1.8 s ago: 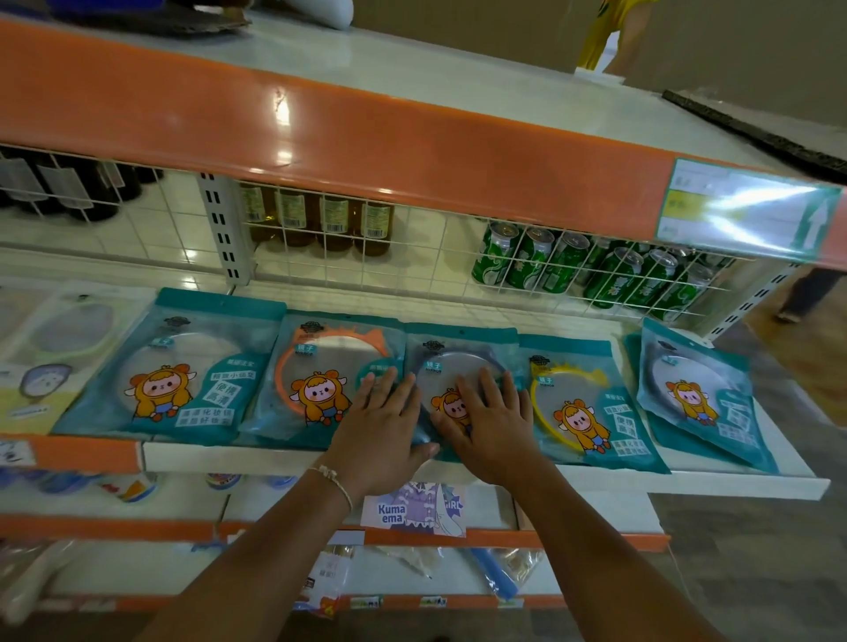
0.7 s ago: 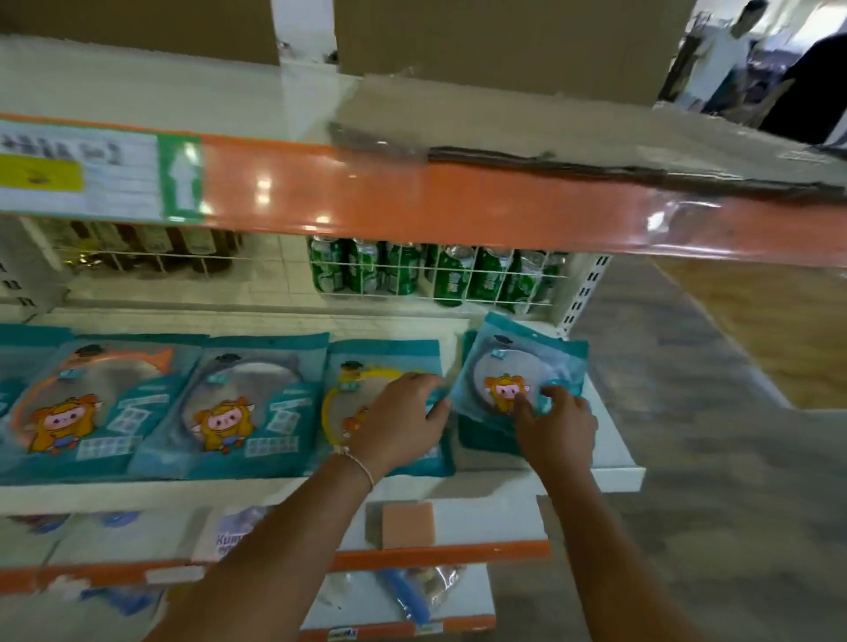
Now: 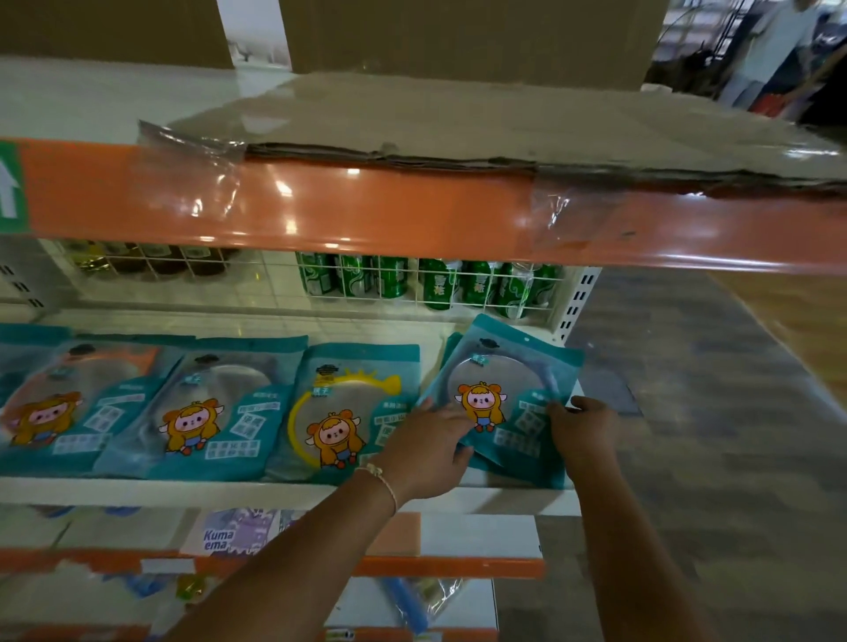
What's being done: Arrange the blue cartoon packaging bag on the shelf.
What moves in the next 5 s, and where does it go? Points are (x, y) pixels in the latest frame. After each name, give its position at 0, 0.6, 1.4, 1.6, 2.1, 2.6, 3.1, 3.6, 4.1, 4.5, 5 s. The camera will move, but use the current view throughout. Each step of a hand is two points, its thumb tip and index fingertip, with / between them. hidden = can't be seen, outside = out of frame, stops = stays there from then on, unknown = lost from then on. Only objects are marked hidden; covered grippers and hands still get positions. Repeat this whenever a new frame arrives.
teal cartoon bag with gray-rimmed mirror: (503, 398) (500, 377) (337, 344) (295, 364) (213, 406) (217, 407) (196, 402) (197, 399) (201, 400) stops
left hand: (474, 440)/(476, 420) (432, 369)/(426, 352) (138, 361)/(153, 343) (109, 398)/(131, 375) (114, 421)/(143, 410) (132, 441)/(143, 402) (136, 447)/(137, 403) (136, 450)/(140, 411) (148, 445)/(147, 413) (173, 466)/(187, 397) (178, 468)/(183, 394)
right hand: (551, 403)/(566, 401) (577, 376)/(564, 376) (376, 347)/(384, 345) (331, 362)/(333, 364) (251, 382)/(255, 387) (240, 392)/(271, 395) (180, 399)/(227, 359) (143, 419)/(213, 370) (152, 415)/(215, 366) (245, 405)/(271, 375) (242, 410)/(265, 391)

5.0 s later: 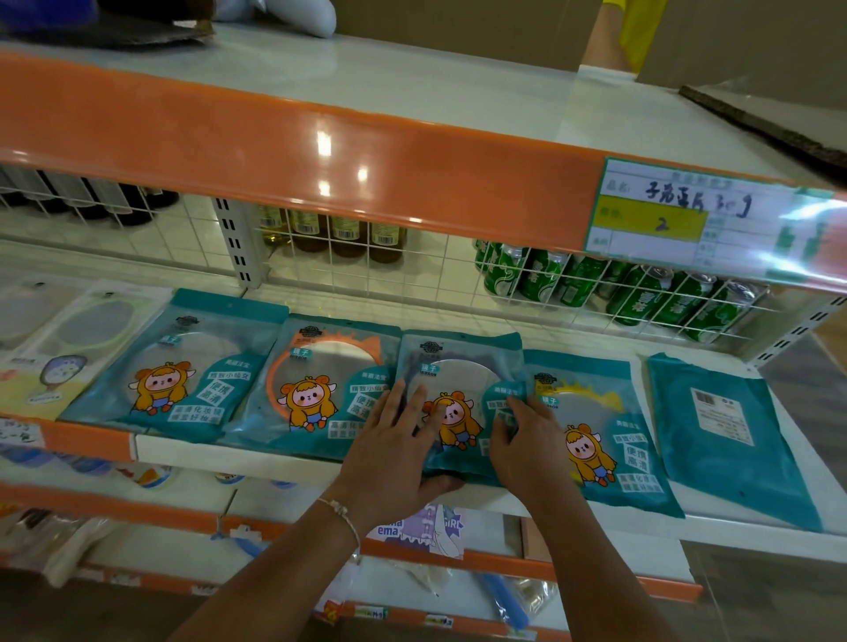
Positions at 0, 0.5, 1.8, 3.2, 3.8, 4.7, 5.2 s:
teal cartoon bag with yellow-rimmed mirror: (723, 436) (723, 436) (723, 436) (713, 428) (769, 431) (614, 463) (565, 447)
left hand: (463, 469)/(446, 393) (456, 459)/(443, 393) (623, 444)/(608, 448) (749, 483)/(737, 450) (743, 452)/(756, 426) (598, 379)/(567, 351) (501, 413)/(501, 456)
right hand: (501, 416)/(509, 396) (500, 417)/(507, 398) (673, 442)/(680, 427) (791, 467)/(803, 473) outside (715, 460)/(694, 450) (630, 473)/(619, 456)

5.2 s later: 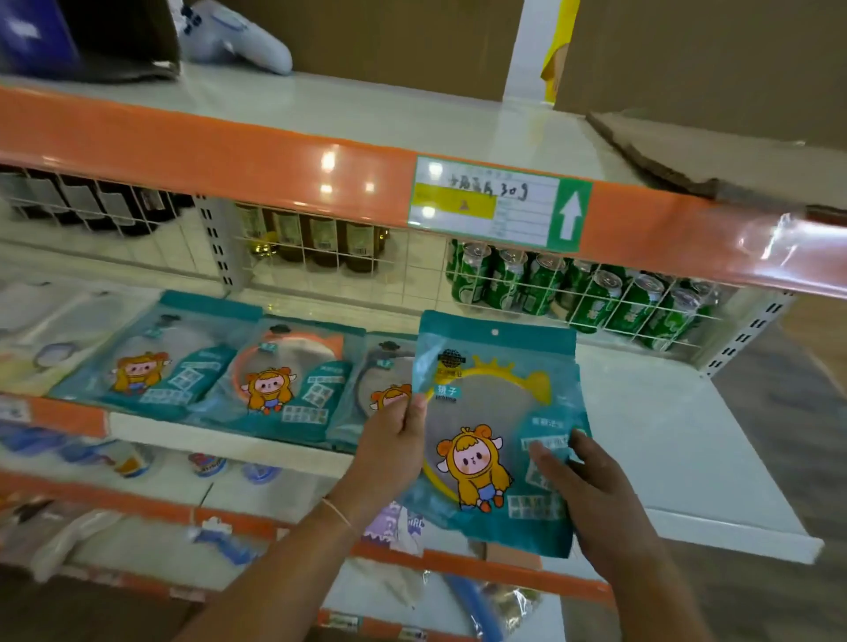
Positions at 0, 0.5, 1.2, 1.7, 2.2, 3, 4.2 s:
teal cartoon bag with yellow-rimmed mirror: (494, 432) (546, 407) (589, 406) (541, 416) stops
left hand: (423, 392)/(423, 431) (478, 452)/(480, 458) (519, 429)/(515, 413) (469, 410)/(458, 381) (466, 412)/(452, 383) (508, 467)/(494, 400) (513, 455)/(493, 399)
right hand: (535, 447)/(530, 434) (585, 430)/(585, 417) (618, 418)/(615, 412) (572, 415)/(575, 415) (563, 428)/(579, 426) (515, 429)/(532, 397) (520, 427)/(533, 397)

